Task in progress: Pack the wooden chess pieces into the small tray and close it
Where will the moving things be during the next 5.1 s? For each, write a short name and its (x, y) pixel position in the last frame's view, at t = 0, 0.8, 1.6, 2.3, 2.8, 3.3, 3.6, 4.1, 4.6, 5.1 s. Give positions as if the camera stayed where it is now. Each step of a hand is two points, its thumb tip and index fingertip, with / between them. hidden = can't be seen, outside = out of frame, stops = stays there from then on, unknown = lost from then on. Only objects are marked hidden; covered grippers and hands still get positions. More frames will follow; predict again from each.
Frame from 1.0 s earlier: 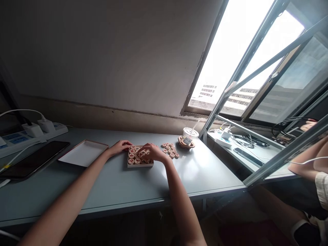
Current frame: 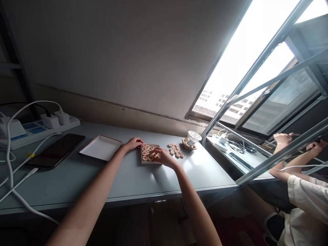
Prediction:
round wooden chess piece: hidden hidden hidden hidden hidden hidden hidden (145, 150) (161, 143) (162, 142)
right hand: (155, 157)/(151, 153) (157, 156)/(155, 154) (174, 160)/(169, 158) (150, 144)/(147, 142) (168, 145)/(164, 141) (171, 146)/(166, 143) (170, 146)/(165, 144) (148, 151)/(143, 148) (167, 148)/(163, 146) (161, 140)/(159, 134)

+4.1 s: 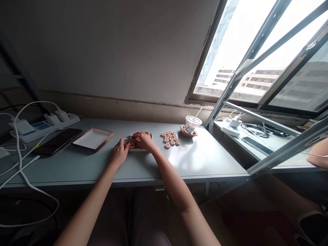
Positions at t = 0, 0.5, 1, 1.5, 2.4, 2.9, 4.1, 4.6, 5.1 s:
round wooden chess piece: (133, 139) (152, 132) (154, 130) (155, 129) hidden hidden hidden hidden hidden
right hand: (136, 139)/(131, 137) (158, 136)/(155, 134) (154, 129)/(152, 123) (154, 130)/(153, 128) (158, 137)/(155, 135) (139, 142)/(138, 140) (132, 148)/(132, 146) (163, 145)/(163, 143) (152, 139)/(150, 137)

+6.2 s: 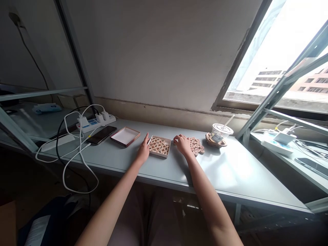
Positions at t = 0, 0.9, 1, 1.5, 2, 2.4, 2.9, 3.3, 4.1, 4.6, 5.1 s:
round wooden chess piece: hidden (167, 145) (167, 145) (178, 143) hidden hidden hidden hidden hidden hidden hidden
round wooden chess piece: hidden hidden hidden hidden (166, 149) (172, 141) (180, 146) hidden hidden hidden hidden
round wooden chess piece: hidden hidden hidden hidden hidden hidden hidden (167, 152) (180, 150) (186, 147) hidden
left hand: (147, 147)/(148, 133) (148, 147)/(154, 141) (148, 146)/(154, 141) (148, 147)/(154, 143) (148, 145)/(153, 141) (148, 145)/(153, 141) (149, 146)/(151, 141) (149, 146)/(150, 142) (149, 146)/(150, 140) (149, 146)/(151, 141) (149, 145)/(151, 143)
right hand: (175, 139)/(174, 139) (165, 144)/(166, 144) (166, 142)/(168, 142) (177, 143)/(179, 142) (164, 148)/(166, 148) (171, 141)/(172, 140) (179, 145)/(179, 144) (168, 149)/(169, 149) (178, 148)/(178, 148) (186, 145)/(185, 144) (169, 141)/(168, 138)

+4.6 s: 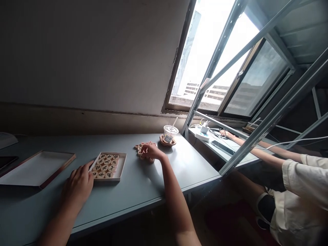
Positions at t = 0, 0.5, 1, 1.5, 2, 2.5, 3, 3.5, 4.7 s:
round wooden chess piece: hidden hidden (117, 156) (131, 149) hidden hidden hidden hidden hidden
round wooden chess piece: hidden hidden hidden hidden (113, 162) (130, 150) hidden hidden hidden
round wooden chess piece: hidden hidden hidden hidden hidden hidden (114, 165) (132, 156) hidden
left hand: (90, 172)/(94, 162) (90, 170)/(94, 165) (90, 171)/(93, 167) (90, 172)/(93, 166) (90, 171)/(93, 166) (90, 172)/(93, 166) (90, 171)/(93, 166) (89, 172)/(93, 167) (83, 172)/(87, 169)
right hand: (141, 154)/(140, 153) (121, 154)/(119, 151) (116, 160)/(113, 157) (130, 148)/(131, 147) (115, 164)/(108, 164) (128, 151)/(127, 150) (112, 171)/(109, 167) (133, 161)/(130, 156) (111, 177)/(110, 173)

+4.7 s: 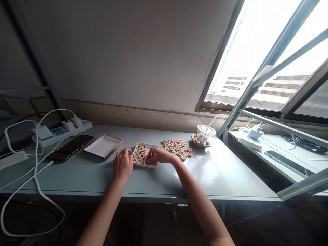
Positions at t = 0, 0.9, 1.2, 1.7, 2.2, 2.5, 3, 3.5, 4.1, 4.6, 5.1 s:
small square cardboard tray: (145, 156) (145, 155) (146, 157) (149, 162) (146, 158) (146, 158) (145, 158) (141, 160) (141, 159) (141, 159) (141, 163)
round wooden chess piece: (147, 161) (166, 152) hidden hidden hidden hidden hidden hidden hidden hidden hidden
round wooden chess piece: hidden hidden hidden (151, 149) (162, 142) hidden hidden hidden hidden hidden hidden
round wooden chess piece: hidden hidden hidden hidden hidden hidden (143, 155) (155, 149) (158, 147) (162, 147) hidden
left hand: (129, 155)/(131, 153) (133, 155)/(133, 152) (133, 156)/(136, 151) (137, 157)/(138, 155) (133, 156)/(133, 152) (133, 156)/(134, 154) (131, 155)/(132, 150) (126, 155)/(129, 152) (127, 155)/(129, 152) (128, 155)/(129, 152) (129, 155)/(129, 157)
right hand: (148, 164)/(147, 160) (166, 153)/(165, 150) (155, 147)/(152, 144) (152, 154)/(149, 150) (161, 143)/(161, 141) (151, 153)/(147, 147) (146, 154)/(144, 153) (156, 147)/(153, 146) (157, 148)/(156, 146) (162, 148)/(160, 147) (138, 165)/(135, 158)

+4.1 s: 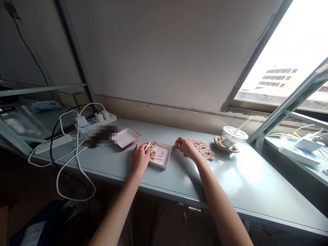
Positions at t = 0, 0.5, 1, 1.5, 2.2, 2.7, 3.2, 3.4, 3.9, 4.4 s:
small square cardboard tray: (159, 154) (159, 154) (159, 158) (158, 154) (160, 162) (160, 162) (159, 157) stops
round wooden chess piece: hidden hidden (156, 156) (184, 147) hidden hidden hidden hidden hidden hidden
round wooden chess piece: hidden hidden hidden hidden (156, 150) (158, 150) (181, 140) hidden hidden hidden
right hand: (176, 146)/(175, 144) (181, 147)/(178, 146) (157, 160)/(154, 153) (181, 150)/(180, 148) (159, 153)/(155, 147) (159, 152)/(159, 148) (177, 142)/(178, 138) (163, 148)/(159, 142) (170, 143)/(170, 136) (168, 145)/(165, 141)

